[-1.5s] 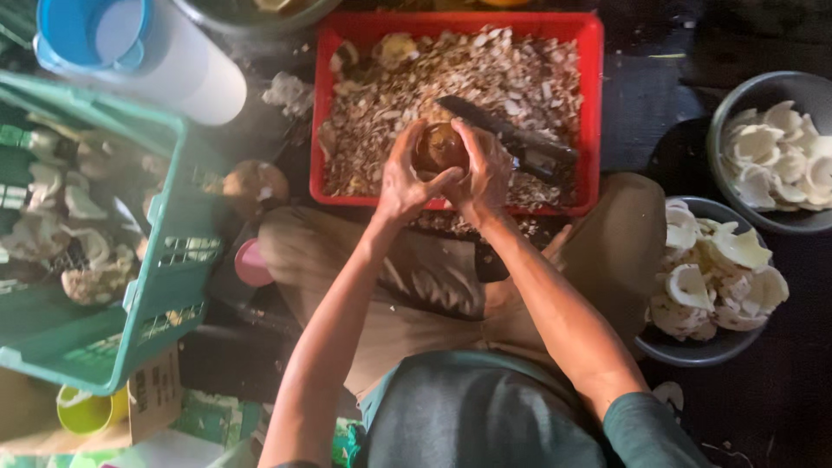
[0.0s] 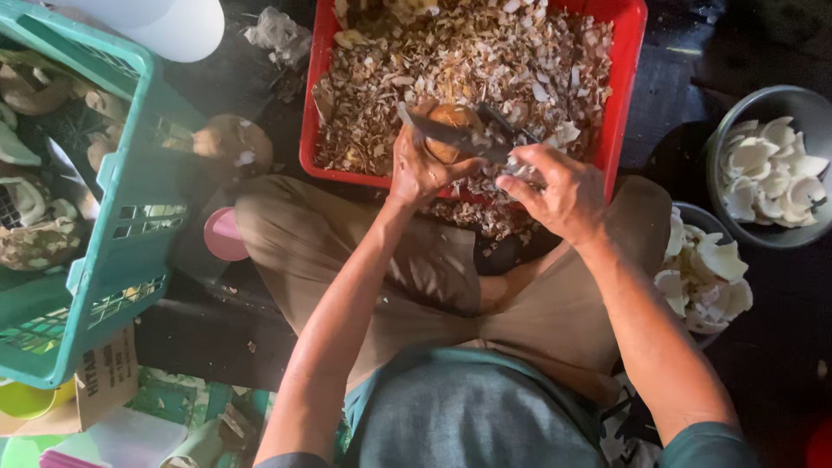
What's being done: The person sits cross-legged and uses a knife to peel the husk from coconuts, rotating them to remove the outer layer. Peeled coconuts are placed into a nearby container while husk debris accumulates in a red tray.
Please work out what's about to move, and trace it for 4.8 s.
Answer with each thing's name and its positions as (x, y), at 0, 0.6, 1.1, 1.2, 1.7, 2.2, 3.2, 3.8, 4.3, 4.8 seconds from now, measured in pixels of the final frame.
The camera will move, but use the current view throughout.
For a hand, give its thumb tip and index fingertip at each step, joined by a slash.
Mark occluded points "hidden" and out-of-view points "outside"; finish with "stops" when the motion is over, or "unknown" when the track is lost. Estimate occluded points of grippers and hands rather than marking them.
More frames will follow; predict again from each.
brown coconut: (450, 131) (455, 131) (453, 137) (456, 137) (454, 134) (451, 142) (450, 137) (442, 133) (455, 135) (465, 112)
large knife with wooden handle: (471, 143) (477, 143) (457, 147) (464, 141) (471, 153) (560, 105) (467, 134) (471, 126) (504, 92) (523, 78)
left hand: (480, 163)/(443, 107) (474, 161)/(440, 105) (475, 170)/(437, 111) (481, 169)/(441, 108) (474, 171)/(430, 106) (475, 163)/(434, 104) (477, 169)/(438, 108) (476, 161)/(448, 114) (479, 158)/(452, 101) (487, 148)/(443, 85)
right hand: (497, 179)/(514, 157) (506, 154)/(523, 144) (488, 171)/(502, 167) (500, 159)/(519, 154) (497, 180)/(509, 175) (558, 122)/(569, 124) (510, 146)/(521, 141) (503, 156)/(518, 161) (515, 111)/(529, 94) (537, 107)/(554, 62)

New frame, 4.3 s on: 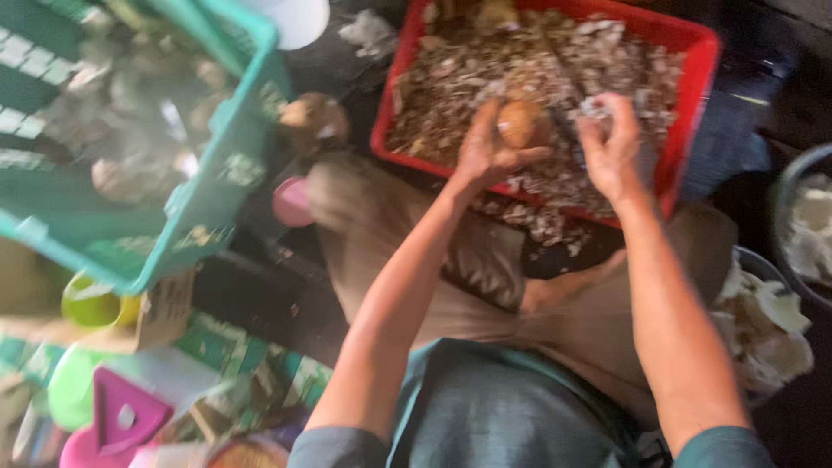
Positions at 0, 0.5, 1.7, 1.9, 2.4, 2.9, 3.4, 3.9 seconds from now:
brown coconut: (521, 125) (531, 109) (523, 128) (528, 127) (521, 126) (523, 125) (525, 122) (531, 125)
large knife with wooden handle: (576, 86) (593, 79) (645, 78) stops
small dark peeling knife: hidden hidden (632, 133) (644, 92) (578, 76) (581, 69) (604, 82) (594, 83)
left hand: (543, 145)/(522, 95) (547, 145)/(513, 83) (532, 169)/(518, 84) (542, 170)/(524, 84) (547, 144)/(531, 96) (551, 145)/(535, 104) (550, 140)/(529, 97) (553, 158)/(536, 97)
right hand: (580, 112)/(597, 97) (600, 114)/(624, 72) (600, 151)/(605, 132) (612, 126)/(606, 124) (545, 107)/(544, 108) (531, 111)/(530, 101) (543, 113)/(537, 109) (550, 111)/(544, 108)

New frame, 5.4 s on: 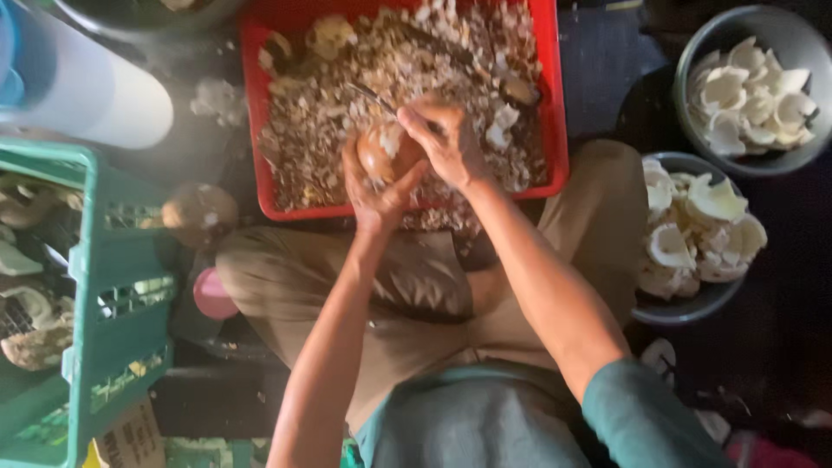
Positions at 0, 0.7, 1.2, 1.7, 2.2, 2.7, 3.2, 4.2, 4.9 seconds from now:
small dark peeling knife: (385, 104) (373, 118) (388, 118) (365, 135) (374, 132) (382, 129) (400, 120) (409, 114) (354, 144)
left hand: (425, 172)/(364, 130) (425, 167)/(390, 122) (415, 149)/(371, 112) (419, 162)/(396, 128) (410, 156)/(389, 130) (414, 160)/(381, 128) (416, 158)/(362, 120) (415, 179)/(353, 111) (424, 179)/(396, 136)
right hand: (406, 123)/(403, 124) (389, 127)/(396, 131) (399, 138)/(397, 136) (393, 145)/(394, 135) (396, 136)/(403, 132) (395, 135)/(399, 138) (406, 128)/(403, 125) (430, 136)/(423, 134) (377, 141)/(373, 134)

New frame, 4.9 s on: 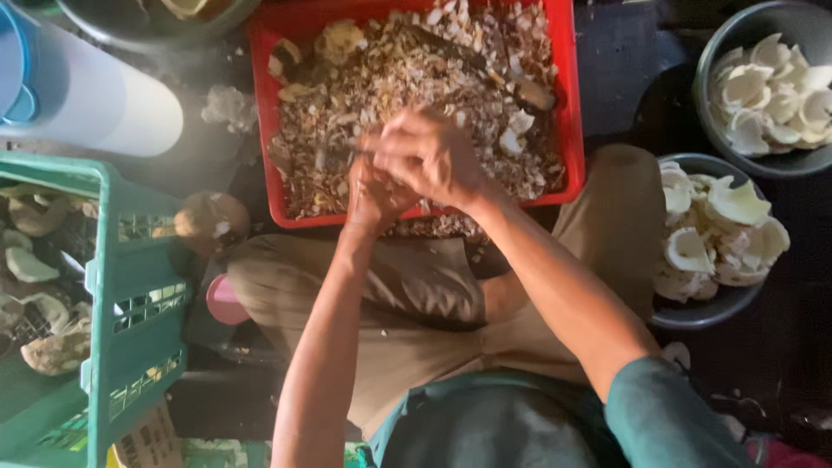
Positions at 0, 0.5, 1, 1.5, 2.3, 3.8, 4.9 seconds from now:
small dark peeling knife: (361, 152) (371, 152) (383, 150) (377, 142) (369, 159) hidden (386, 129)
left hand: (431, 184)/(403, 142) (420, 169)/(399, 142) (423, 176)/(381, 142) (419, 168)/(390, 143) (425, 166)/(380, 119) (410, 156)/(386, 139) (422, 175)/(373, 130)
right hand: (384, 148)/(380, 142) (394, 149)/(396, 151) (410, 158)/(407, 157) (404, 150)/(400, 150) (403, 160)/(400, 159) (399, 144)/(396, 138) (386, 128)/(391, 140)

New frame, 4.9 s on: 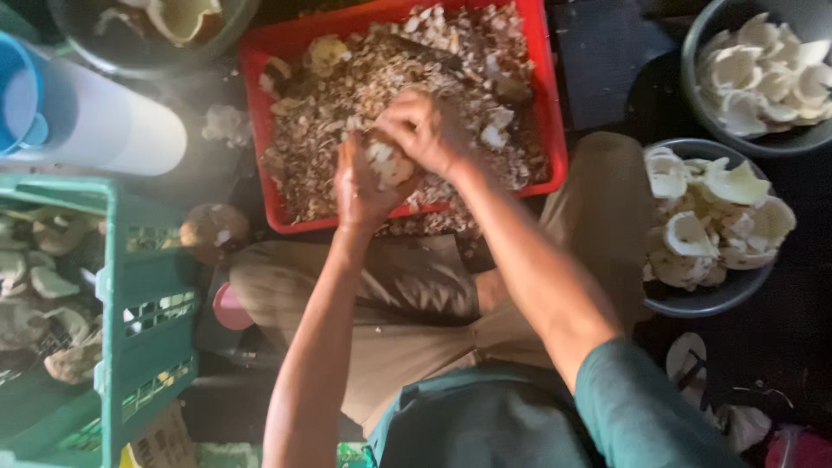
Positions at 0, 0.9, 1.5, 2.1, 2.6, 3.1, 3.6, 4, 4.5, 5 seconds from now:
brown coconut: (386, 161) (380, 162) (386, 158) (371, 157) (381, 151) (373, 162) (378, 158) (369, 157) (375, 161) (376, 154)
small dark peeling knife: (373, 131) (359, 143) (386, 122) (389, 110) (382, 116) (368, 127) (352, 131) (346, 136) hidden hidden
left hand: (413, 175)/(361, 133) (415, 166)/(374, 136) (406, 160)/(370, 127) (411, 167)/(367, 132) (412, 170)/(364, 129) (407, 190)/(370, 136) (408, 177)/(380, 141) (406, 165)/(372, 139) (415, 171)/(361, 122) (409, 159)/(373, 135)
right hand: (372, 130)/(379, 142) (387, 143)/(386, 145) (395, 137)/(388, 132) (410, 116)/(404, 126) (383, 134)/(381, 136) (382, 141)/(379, 136) (372, 152)/(371, 151) (374, 151)/(376, 153) (384, 141)/(384, 138) (384, 139)/(381, 133)

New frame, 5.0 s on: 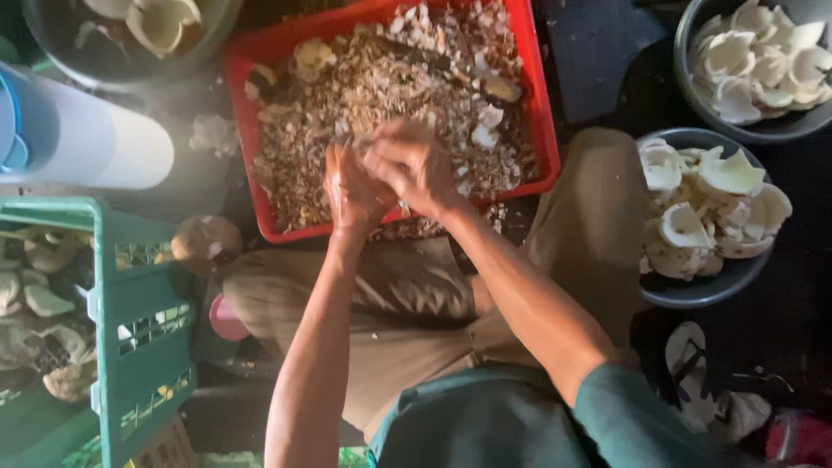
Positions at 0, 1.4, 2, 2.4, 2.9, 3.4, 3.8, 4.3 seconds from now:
small dark peeling knife: hidden (332, 180) (353, 145) (333, 170) (357, 152) (380, 135) (396, 123) (354, 143)
left hand: (401, 168)/(364, 146) (396, 168)/(355, 139) (407, 181)/(377, 152) (405, 171)/(378, 156) (388, 178)/(365, 146) (399, 173)/(368, 150) (410, 196)/(336, 135) (402, 165)/(372, 145)
right hand: (375, 150)/(371, 144) (368, 170)/(369, 170) (371, 156)/(370, 154) (373, 163)/(370, 162) (372, 152)/(371, 151) (386, 161)/(383, 158) (417, 140)/(413, 139) (368, 155)/(370, 155)

